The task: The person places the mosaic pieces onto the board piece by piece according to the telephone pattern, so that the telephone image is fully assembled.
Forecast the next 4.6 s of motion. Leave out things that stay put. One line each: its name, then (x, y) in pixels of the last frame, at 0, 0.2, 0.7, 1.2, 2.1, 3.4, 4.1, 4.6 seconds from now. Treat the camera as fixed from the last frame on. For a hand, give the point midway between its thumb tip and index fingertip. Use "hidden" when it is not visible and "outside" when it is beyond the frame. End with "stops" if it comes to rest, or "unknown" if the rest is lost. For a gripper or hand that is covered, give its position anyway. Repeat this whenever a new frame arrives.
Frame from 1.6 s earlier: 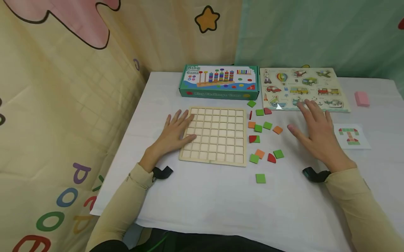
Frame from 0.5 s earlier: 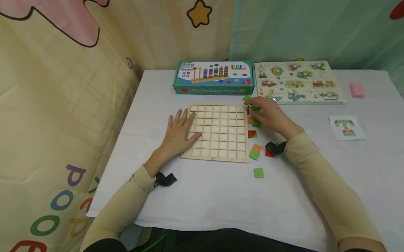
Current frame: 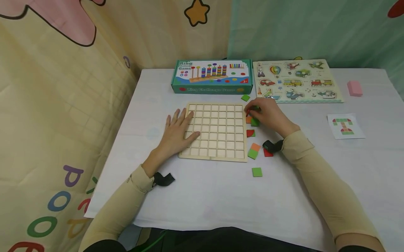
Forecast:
red quarter-circle tile: (247, 112) (248, 112) (248, 114) (239, 108) (199, 113) stops
green square tile: (254, 106) (254, 106) (254, 106) (254, 106) (254, 106) (254, 106) (254, 108) (245, 108)
right hand: (246, 111) (247, 112) (249, 113) (239, 106) (199, 110) (253, 101) (252, 108) (244, 107)

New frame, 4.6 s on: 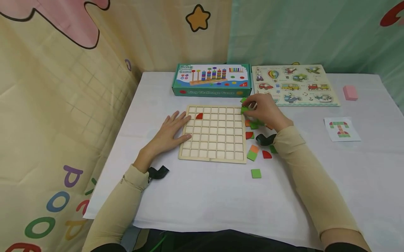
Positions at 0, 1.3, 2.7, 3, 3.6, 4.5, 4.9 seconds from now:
green square tile: (244, 110) (206, 116) stops
right hand: (243, 110) (203, 116) (223, 110) (240, 105) (241, 104) stops

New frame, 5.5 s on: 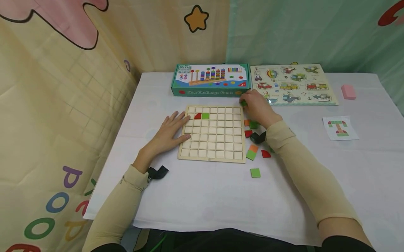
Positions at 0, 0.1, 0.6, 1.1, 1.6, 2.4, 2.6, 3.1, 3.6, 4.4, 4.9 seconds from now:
green square tile: (244, 104) (244, 103) (245, 101) (222, 109) (200, 114) (198, 123) stops
right hand: (241, 104) (241, 104) (240, 104) (216, 111) (195, 116) (194, 117) (196, 117) (222, 109) (256, 106) (258, 109) (255, 111)

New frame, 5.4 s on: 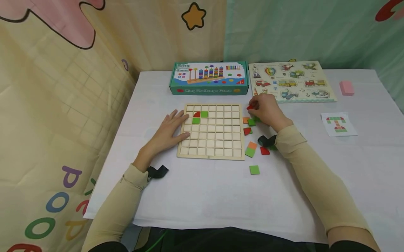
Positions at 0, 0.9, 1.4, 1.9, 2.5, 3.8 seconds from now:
red quarter-circle tile: (251, 107) (230, 112) stops
green square tile: (252, 122) hidden hidden (255, 122) (254, 111) (232, 121)
right hand: (248, 108) (227, 114) (232, 116) (254, 119) (249, 115) (232, 119)

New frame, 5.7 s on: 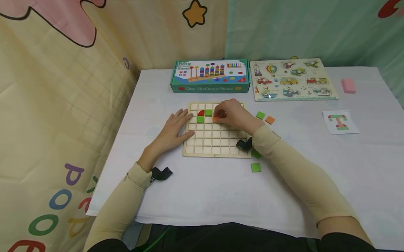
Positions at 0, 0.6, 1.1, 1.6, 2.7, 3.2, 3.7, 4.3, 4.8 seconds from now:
green square tile: (261, 115) (260, 115) (260, 115) (249, 110) (224, 112) stops
red quarter-circle tile: (252, 129) (252, 129) (252, 129) (252, 129) (252, 129) (252, 129) (251, 129) (251, 127) (242, 124)
right hand: (213, 120) (233, 113) (259, 116) (247, 110) (225, 113) (251, 122) (251, 129) (249, 128) (238, 125)

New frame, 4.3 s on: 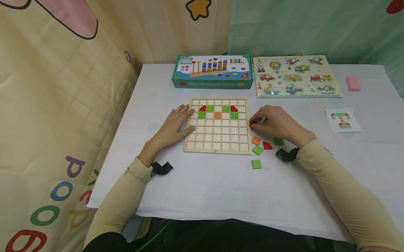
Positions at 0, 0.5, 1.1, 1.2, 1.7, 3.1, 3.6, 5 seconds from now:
red quarter-circle tile: (253, 124) (244, 120) (225, 129) stops
orange square tile: hidden hidden (272, 117) (272, 117) hidden (243, 114) (220, 120) (217, 123)
right hand: (251, 125) (240, 121) (222, 129) (222, 129) (243, 122) (239, 114) (216, 121) (229, 121)

